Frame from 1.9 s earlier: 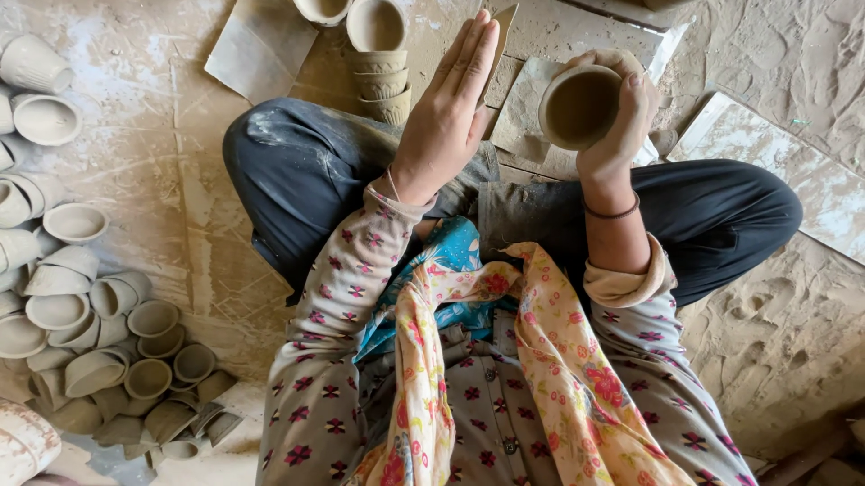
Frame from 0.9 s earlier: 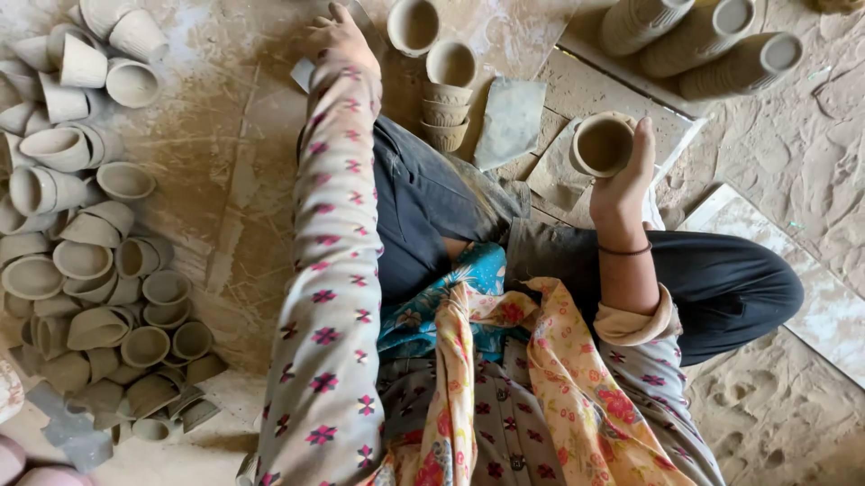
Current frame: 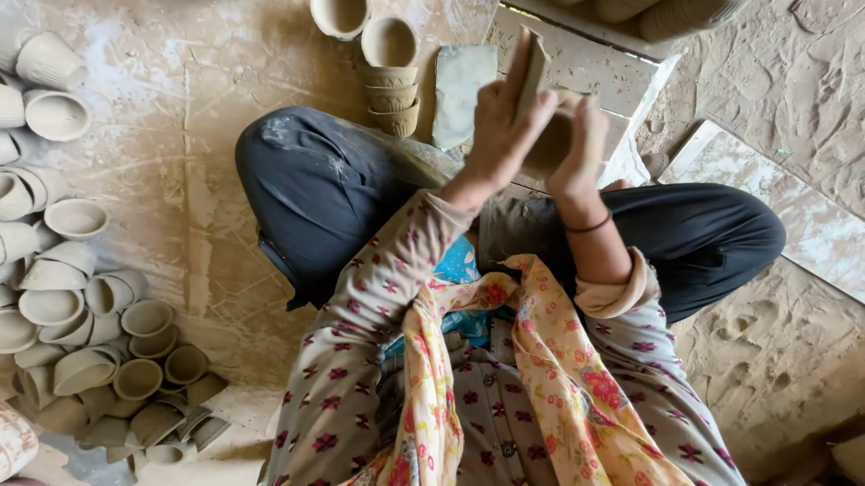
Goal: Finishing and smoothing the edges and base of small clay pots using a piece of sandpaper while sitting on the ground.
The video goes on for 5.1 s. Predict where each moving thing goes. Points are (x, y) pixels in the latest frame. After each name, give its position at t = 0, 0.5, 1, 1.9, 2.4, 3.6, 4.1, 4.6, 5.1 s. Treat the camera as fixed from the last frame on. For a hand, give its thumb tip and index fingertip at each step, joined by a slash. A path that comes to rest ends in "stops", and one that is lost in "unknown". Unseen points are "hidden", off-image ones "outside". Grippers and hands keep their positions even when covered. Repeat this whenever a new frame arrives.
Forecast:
small clay pot: (551, 140) (564, 126) (539, 153) (562, 115) (601, 135) (547, 142) (572, 124) (567, 135) (535, 132)
grey rectangular sandpaper sheet: (531, 74) (533, 112) (512, 41) (477, 39) (470, 42) (527, 72) (535, 114) (471, 27) (512, 56)
left hand: (548, 106)/(531, 42) (541, 114)/(520, 63) (524, 62)/(507, 18) (481, 71)/(472, 28) (474, 69)/(462, 27) (551, 108)/(526, 27) (560, 120)/(535, 51) (486, 53)/(478, 7) (506, 83)/(520, 55)
right hand: (604, 97)/(550, 97) (603, 92)/(547, 107) (599, 89)/(535, 124) (617, 71)/(553, 84) (601, 91)/(583, 106) (572, 112)/(550, 96) (582, 102)/(558, 86) (605, 105)/(558, 108) (582, 106)/(551, 92)

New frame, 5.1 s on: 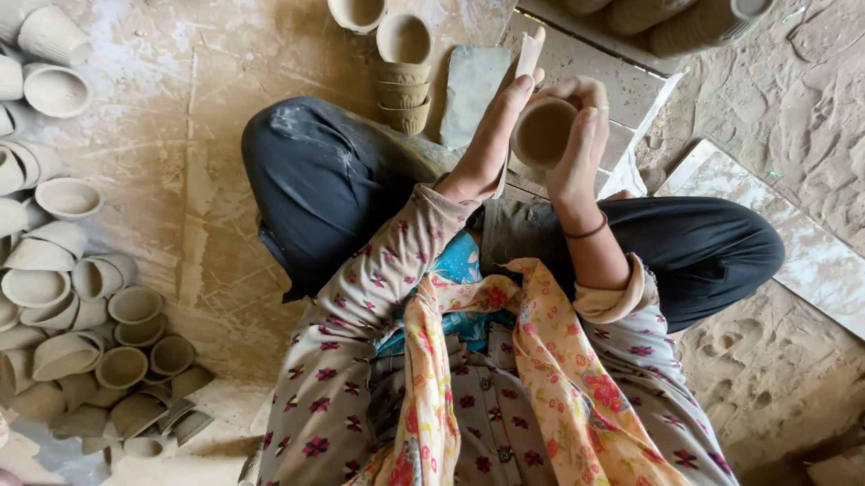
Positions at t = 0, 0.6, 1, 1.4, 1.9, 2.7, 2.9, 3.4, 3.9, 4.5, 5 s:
small clay pot: (545, 134) (571, 146) (579, 138) (560, 147) (537, 109) (515, 155) (520, 152) (540, 140) (574, 114) (555, 123) (519, 160)
grey rectangular sandpaper sheet: (528, 57) (550, 78) (520, 134) (500, 74) (499, 62) (493, 62) (499, 71) (501, 44) (501, 124) (487, 100) (498, 43)
left hand: (518, 83)/(531, 59) (568, 93)/(571, 47) (562, 115)/(540, 62) (532, 69)/(512, 24) (513, 70)/(499, 19) (510, 68)/(506, 12) (527, 80)/(522, 29) (536, 45)/(520, 4) (545, 120)/(524, 74) (535, 109)/(509, 56) (523, 46)/(497, 13)
right hand: (594, 110)/(562, 96) (635, 118)/(575, 112) (628, 111)/(571, 113) (620, 102)/(559, 103) (572, 104)/(539, 82) (538, 127)/(521, 111) (546, 118)/(518, 117) (579, 118)/(542, 112) (606, 109)/(584, 90) (584, 102)/(559, 82) (546, 142)/(524, 120)

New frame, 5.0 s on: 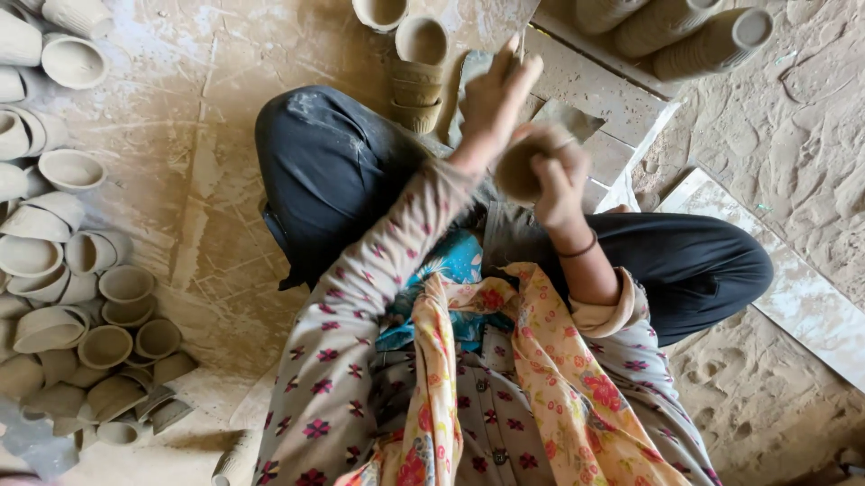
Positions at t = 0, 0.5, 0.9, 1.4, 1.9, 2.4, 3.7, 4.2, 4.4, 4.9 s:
small clay pot: (526, 169) (576, 145) (580, 149) (579, 105) (599, 99) (580, 114) (557, 115) (557, 139) (556, 148) (555, 171)
worn greenish sandpaper piece: (469, 89) (469, 89) (480, 77) (495, 60) (510, 43) (534, 131) (499, 125) (519, 169) (527, 196) (537, 188)
grey rectangular sandpaper sheet: (519, 51) (512, 26) (487, 31) (469, 21) stops
left hand: (536, 62)/(512, 29) (515, 47)/outside (491, 98)/(523, 59) (501, 120)/(521, 76) (479, 58)/(480, 21) (496, 91)/(518, 77) (540, 119)/(534, 55) (569, 164)/(570, 88) (584, 173)/(569, 76) (562, 202)/(593, 155)
right hand: (553, 153)/(533, 130) (629, 101)/(567, 116) (650, 101)/(584, 116) (625, 92)/(568, 73) (653, 88)/(585, 85) (603, 100)/(551, 100) (599, 102)/(546, 108) (581, 100)/(550, 99) (568, 109)/(544, 100) (536, 148)/(532, 117)

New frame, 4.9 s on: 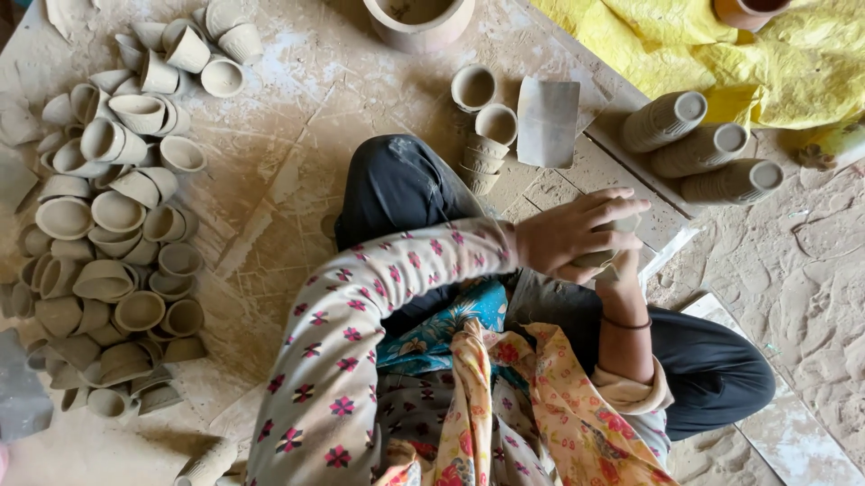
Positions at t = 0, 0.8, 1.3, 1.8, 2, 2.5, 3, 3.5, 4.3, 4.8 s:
worn greenish sandpaper piece: (611, 229) (613, 251) (598, 243) (605, 241) (603, 247) (601, 245) (604, 247) (621, 244) (614, 248) (626, 244)
left hand: (604, 275)/(636, 242) (609, 298)/(644, 268) (587, 218)/(599, 202) (594, 292)/(621, 268) (599, 245)/(617, 222) (596, 222)/(610, 197) (604, 247)/(622, 216) (618, 259)/(646, 220) (613, 287)/(637, 253) (627, 253)/(648, 222)
right hand: (582, 233)/(583, 208) (587, 252)/(590, 226) (579, 233)/(591, 221) (567, 251)/(572, 237) (577, 233)/(582, 220) (597, 217)/(586, 214) (586, 239)/(594, 219) (598, 243)/(597, 216) (586, 244)/(586, 226) (586, 240)/(592, 223)

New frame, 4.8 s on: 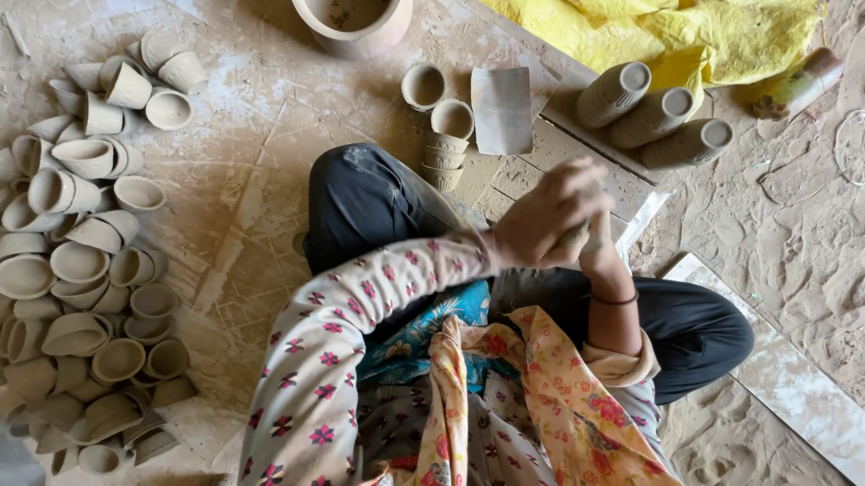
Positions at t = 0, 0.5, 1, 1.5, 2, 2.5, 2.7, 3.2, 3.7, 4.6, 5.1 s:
worn greenish sandpaper piece: (581, 219) (565, 219) (579, 225) (577, 222) (565, 221) (579, 232) (577, 242) (568, 213) (600, 230) (592, 213) (607, 218)
left hand: (583, 228)/(598, 194) (553, 194)/(563, 174) (575, 270)/(601, 234) (575, 201)/(581, 170) (562, 210)/(570, 185) (586, 217)/(597, 194) (589, 259)/(615, 228) (558, 195)/(570, 175) (594, 253)/(627, 227) (593, 198)/(612, 174) (600, 223)/(620, 200)
right hand: (549, 220)/(552, 203) (567, 200)/(567, 190) (551, 233)/(549, 212) (569, 201)/(558, 193) (551, 205)/(549, 198) (584, 195)/(574, 186) (575, 196)/(564, 190) (559, 206)/(575, 182) (571, 198)/(577, 179) (540, 172)/(556, 154) (578, 167)/(586, 153)

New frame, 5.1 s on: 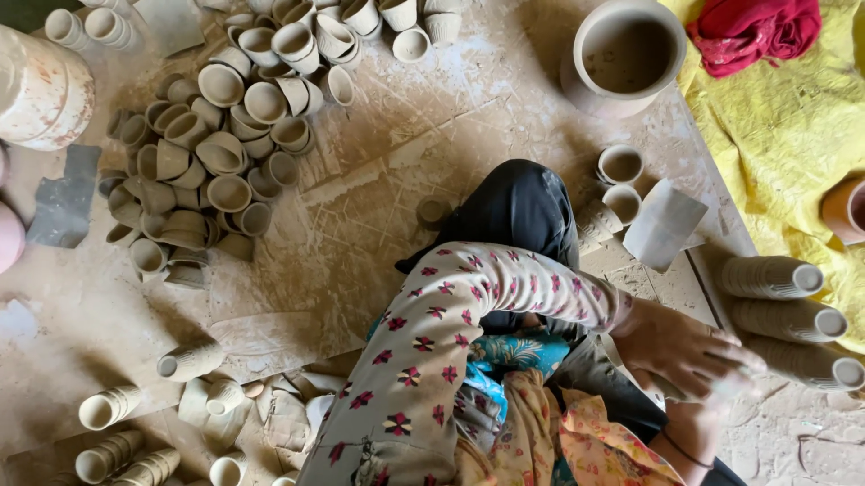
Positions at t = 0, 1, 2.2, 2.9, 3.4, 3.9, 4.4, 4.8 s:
small clay pot: hidden (715, 374) (705, 376) (701, 364) (714, 362) (714, 360) (709, 360) (696, 355)
worn greenish sandpaper piece: (714, 383) (689, 246) hidden (718, 303) stops
left hand: (709, 383)/(743, 379) (661, 218)/(675, 225) (676, 373)/(721, 367) (672, 361)/(691, 365) (684, 358)/(701, 357) (682, 354)/(700, 360) (666, 340)/(693, 345) (682, 376)/(698, 373)
right hand: (685, 323)/(703, 318) (774, 391)/(713, 349) (743, 388)/(710, 351) (745, 363)/(717, 354) (753, 365)/(728, 356) (761, 365)/(720, 340) (751, 358)/(718, 342) (727, 352)/(710, 340)

